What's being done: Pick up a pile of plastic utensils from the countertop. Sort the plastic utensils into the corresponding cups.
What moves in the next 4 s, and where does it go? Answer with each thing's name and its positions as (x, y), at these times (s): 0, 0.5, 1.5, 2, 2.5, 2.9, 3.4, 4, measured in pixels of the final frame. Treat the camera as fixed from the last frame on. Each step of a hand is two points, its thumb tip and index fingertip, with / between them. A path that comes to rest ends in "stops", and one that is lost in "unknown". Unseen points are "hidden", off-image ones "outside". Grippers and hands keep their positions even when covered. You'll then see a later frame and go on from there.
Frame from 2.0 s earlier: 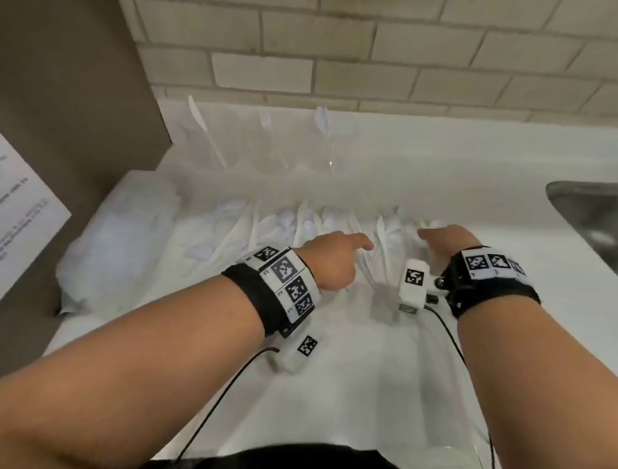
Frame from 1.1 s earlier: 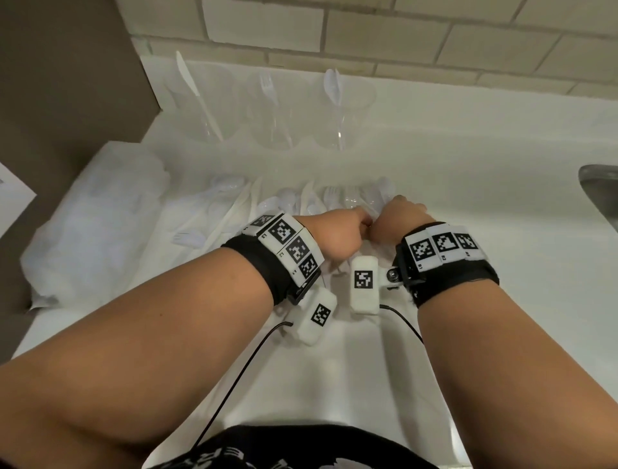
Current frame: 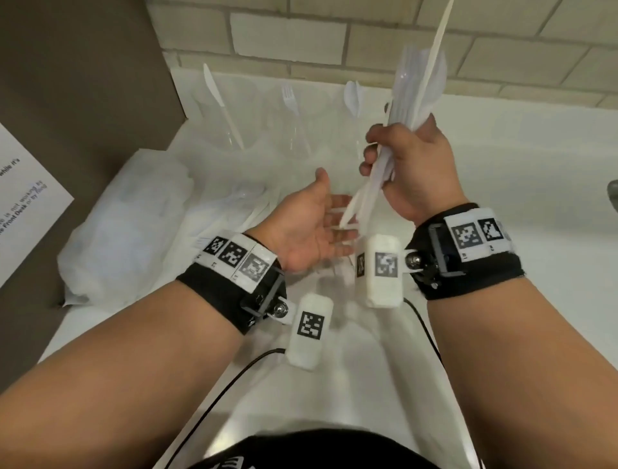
bunch of white plastic utensils: (401, 126) (344, 113) (243, 168) (226, 148) (204, 135) (205, 132) (179, 105) (193, 136)
left hand: (329, 171)/(362, 207) (291, 177)/(326, 195) (242, 96)/(247, 62) (251, 124)/(226, 95) (220, 101)/(182, 60) (236, 151)/(236, 144) (213, 111)/(203, 103) (224, 143)/(234, 138)
right hand: (373, 137)/(386, 120) (298, 140)/(312, 130) (225, 229)/(227, 203) (205, 199)/(204, 179) (198, 189)/(204, 184) (193, 180)/(194, 179) (190, 201)/(204, 194) (220, 97)/(221, 105)

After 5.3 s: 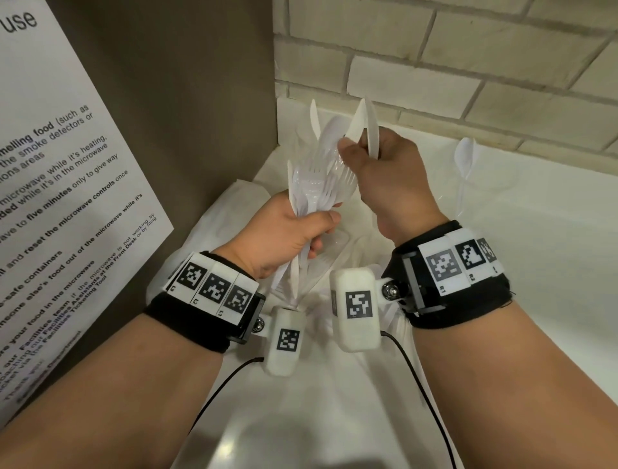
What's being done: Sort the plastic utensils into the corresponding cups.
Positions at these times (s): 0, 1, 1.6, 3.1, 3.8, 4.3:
bunch of white plastic utensils: (314, 193) (313, 199) (320, 187) (317, 190) (275, 191) (276, 194)
few white plastic knives: (367, 140) (374, 141) (353, 129) (386, 100) (372, 30) (320, 110)
left hand: (334, 215)/(339, 216) (341, 214)/(324, 203) (315, 212)/(310, 183) (325, 206)/(313, 188) (296, 193)/(303, 195) (296, 197)/(302, 200)
right hand: (344, 136)/(361, 156) (338, 147)/(334, 144) (314, 154)/(329, 162) (359, 86)/(357, 99) (358, 8)/(352, 12) (309, 82)/(339, 84)

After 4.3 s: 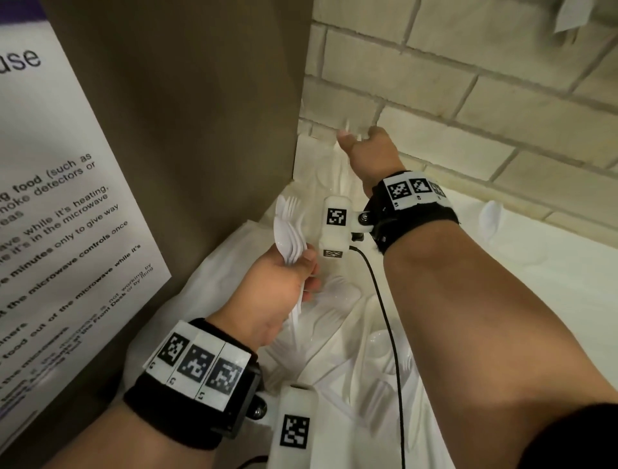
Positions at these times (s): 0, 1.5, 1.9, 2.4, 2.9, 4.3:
bunch of white plastic utensils: (291, 247) (351, 256) (357, 257) (356, 253) (356, 264) (470, 345)
few white plastic knives: (343, 155) (341, 177) stops
few white plastic forks: hidden (433, 236) (393, 248) (418, 248) (464, 150) (436, 234)
left hand: (313, 252)/(319, 257) (372, 262)/(378, 258) (386, 277)/(386, 269) (370, 250)/(381, 256) (370, 270)/(380, 264) (474, 362)/(497, 392)
right hand: (337, 127)/(365, 131) (434, 206)/(423, 194) (360, 255)/(371, 258) (437, 222)/(427, 217) (473, 136)/(475, 120) (493, 263)/(481, 270)

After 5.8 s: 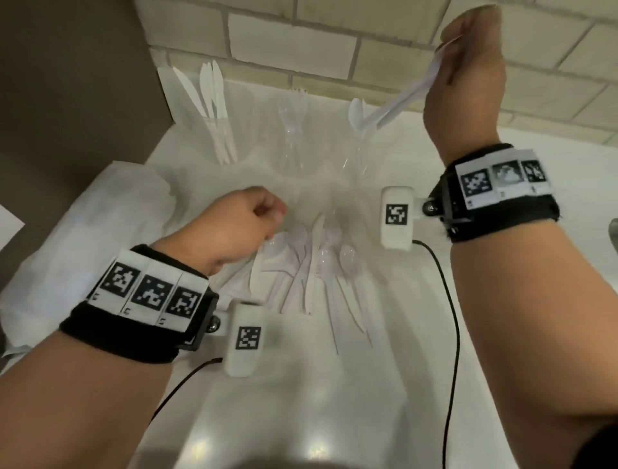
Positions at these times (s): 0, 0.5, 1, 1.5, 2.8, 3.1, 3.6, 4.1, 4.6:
bunch of white plastic utensils: (417, 89) (369, 132) (356, 137) stops
bunch of white plastic utensils: (311, 266) (311, 266) (318, 262) (320, 260) (317, 256) (311, 257) (306, 246) (304, 243) (305, 219)
left hand: (278, 210)/(288, 210) (294, 272)/(310, 266) (278, 264)/(293, 261) (285, 254)/(307, 236) (295, 257)/(322, 244) (308, 306)/(287, 269) (291, 276)/(298, 231) (285, 268)/(308, 240) (285, 260)/(307, 228)
right hand: (464, 61)/(450, 37) (380, 109)/(376, 82) (359, 257)/(369, 224) (337, 243)/(344, 265) (304, 264)/(321, 265) (305, 266)/(320, 265) (299, 264)/(314, 260) (303, 266)/(317, 264) (298, 237)/(309, 231)

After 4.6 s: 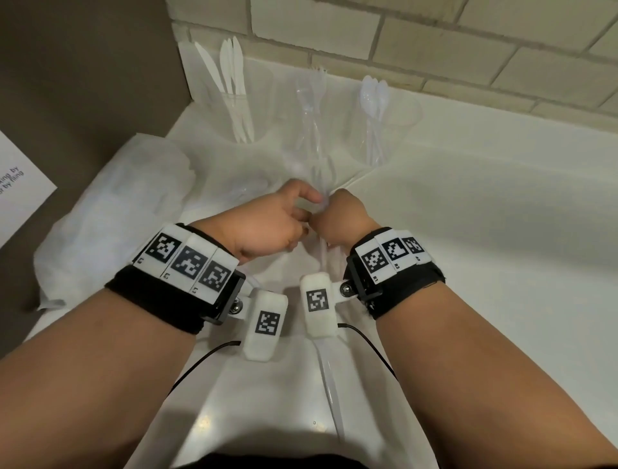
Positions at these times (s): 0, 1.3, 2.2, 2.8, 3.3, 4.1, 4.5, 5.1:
bunch of white plastic utensils: (320, 198) (308, 108) (240, 132) (223, 146) (229, 147) (201, 159) (216, 160) (235, 162)
white plastic knife: hidden hidden (225, 141) (231, 169) (241, 171) (270, 12) (248, 63) (228, 71)
left hand: (300, 235)/(323, 205) (249, 143)/(306, 176) (274, 130)/(270, 123) (247, 138)/(246, 144) (269, 171)/(264, 137) (209, 146)/(234, 144) (220, 147)/(250, 139) (247, 152)/(276, 149)
right hand: (313, 215)/(323, 211) (265, 135)/(269, 126) (232, 211)/(238, 211) (232, 132)/(262, 126) (247, 137)/(243, 139) (272, 12)/(263, 3) (265, 58)/(257, 46) (245, 121)/(227, 86)

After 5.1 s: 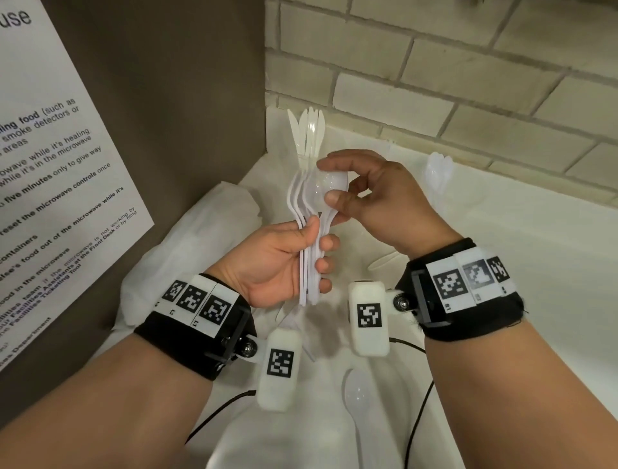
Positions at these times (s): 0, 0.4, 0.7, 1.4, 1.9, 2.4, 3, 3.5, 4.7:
bunch of white plastic utensils: (311, 227) (316, 233) (312, 232) (307, 227) (310, 231) (314, 235) (312, 242) (307, 243) (332, 229)
few white plastic forks: hidden hidden (333, 221) (333, 216) (366, 184) (348, 180) (370, 180) (335, 214) (407, 137)
left hand: (324, 221)/(350, 221) (326, 226)/(353, 228) (326, 225)/(341, 232) (325, 223)/(334, 229) (328, 234)/(334, 235) (331, 241)/(331, 253) (326, 240)/(329, 251) (321, 261)/(329, 242) (334, 236)/(353, 228)
right hand: (326, 192)/(316, 162) (336, 192)/(338, 180) (346, 184)/(347, 172) (354, 180)/(351, 170) (335, 179)/(344, 138) (333, 172)/(322, 168) (381, 135)/(368, 136) (321, 202)/(311, 192) (401, 125)/(401, 117)

